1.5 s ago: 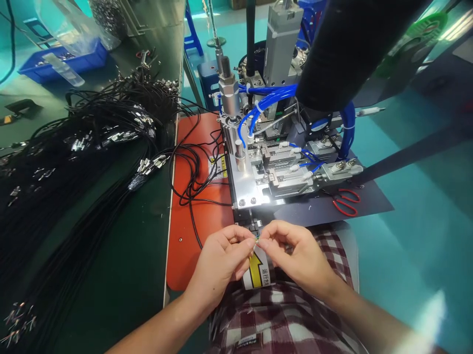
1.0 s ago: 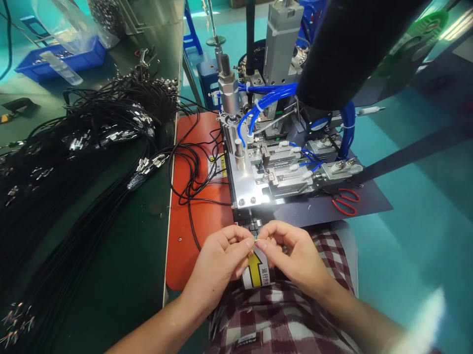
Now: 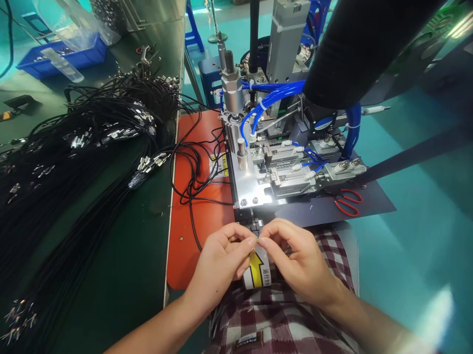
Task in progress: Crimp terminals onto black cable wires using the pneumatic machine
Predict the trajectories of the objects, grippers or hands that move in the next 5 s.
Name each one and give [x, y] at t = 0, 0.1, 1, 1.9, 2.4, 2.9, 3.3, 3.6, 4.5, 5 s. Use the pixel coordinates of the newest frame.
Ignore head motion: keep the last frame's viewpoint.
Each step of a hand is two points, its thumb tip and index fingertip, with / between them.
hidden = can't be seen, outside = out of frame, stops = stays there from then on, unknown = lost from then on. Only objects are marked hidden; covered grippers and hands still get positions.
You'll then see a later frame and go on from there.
left hand: [257, 238]/[255, 245] [258, 242]/[257, 247] [251, 236]/[259, 227] [263, 233]/[258, 239] [266, 241]/[262, 248] [263, 237]/[259, 247] [264, 236]/[258, 247] [261, 235]/[257, 246] stops
right hand: [264, 239]/[264, 249] [265, 238]/[267, 249] [266, 220]/[271, 230] [265, 238]/[270, 249] [267, 239]/[270, 250] [266, 240]/[268, 248] [264, 239]/[266, 244] [261, 238]/[265, 242] [262, 238]/[265, 244] [262, 236]/[261, 240]

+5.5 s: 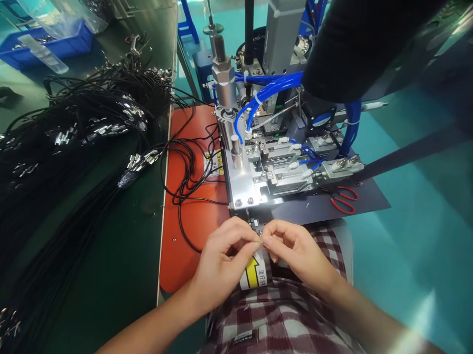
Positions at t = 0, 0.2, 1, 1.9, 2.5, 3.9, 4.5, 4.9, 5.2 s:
left hand: [258, 241]/[262, 243] [248, 234]/[257, 232] [242, 233]/[254, 225] [246, 234]/[254, 224] [245, 234]/[254, 224] [244, 236]/[256, 226] stops
right hand: [261, 236]/[267, 245] [264, 224]/[270, 234] [260, 219]/[264, 227] [263, 220]/[265, 226] [261, 220]/[264, 228] [261, 219]/[259, 222] [258, 219]/[259, 225] [260, 219]/[261, 227] [259, 229]/[261, 236]

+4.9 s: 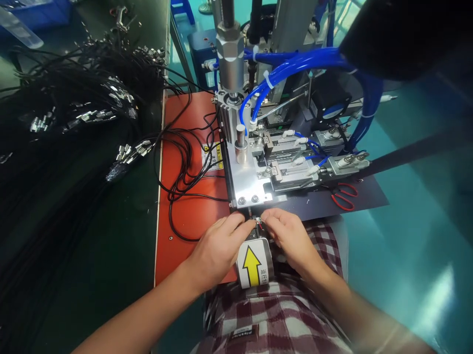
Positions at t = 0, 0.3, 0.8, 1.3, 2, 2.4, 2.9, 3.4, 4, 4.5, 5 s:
left hand: [245, 233]/[255, 226] [244, 234]/[254, 226] [243, 234]/[255, 225] [243, 234]/[251, 222] [239, 237]/[254, 225] [241, 237]/[254, 224] [241, 238]/[255, 223] [229, 231]/[241, 229] [227, 234]/[241, 230] [245, 236]/[257, 224] [235, 241]/[251, 227]
right hand: [262, 217]/[263, 225] [260, 227]/[262, 234] [266, 221]/[266, 227] [261, 213]/[264, 221] [261, 211]/[264, 224] [262, 217]/[266, 227] [261, 212]/[264, 223] [263, 214]/[265, 224] [260, 214]/[264, 223] stops

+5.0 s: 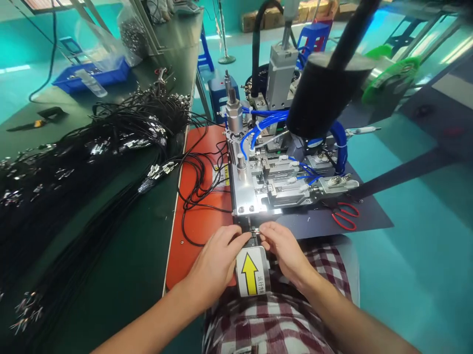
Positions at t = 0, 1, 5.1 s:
left hand: [236, 248]/[251, 237] [216, 263]/[218, 238] unknown

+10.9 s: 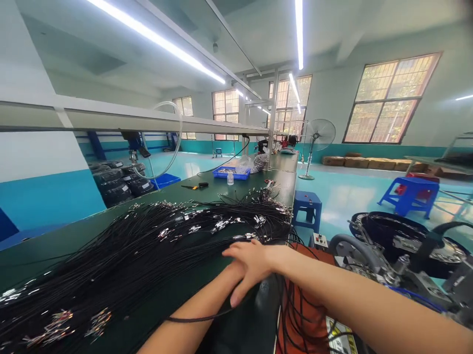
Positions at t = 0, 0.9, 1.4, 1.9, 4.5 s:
bundle of black cables with metal connectors: [255, 275] [262, 257] [262, 254] [261, 249] [237, 256]
right hand: [231, 310]/[220, 262] [248, 222]/[251, 218] [238, 227]/[240, 223] [256, 205]/[255, 218] unknown

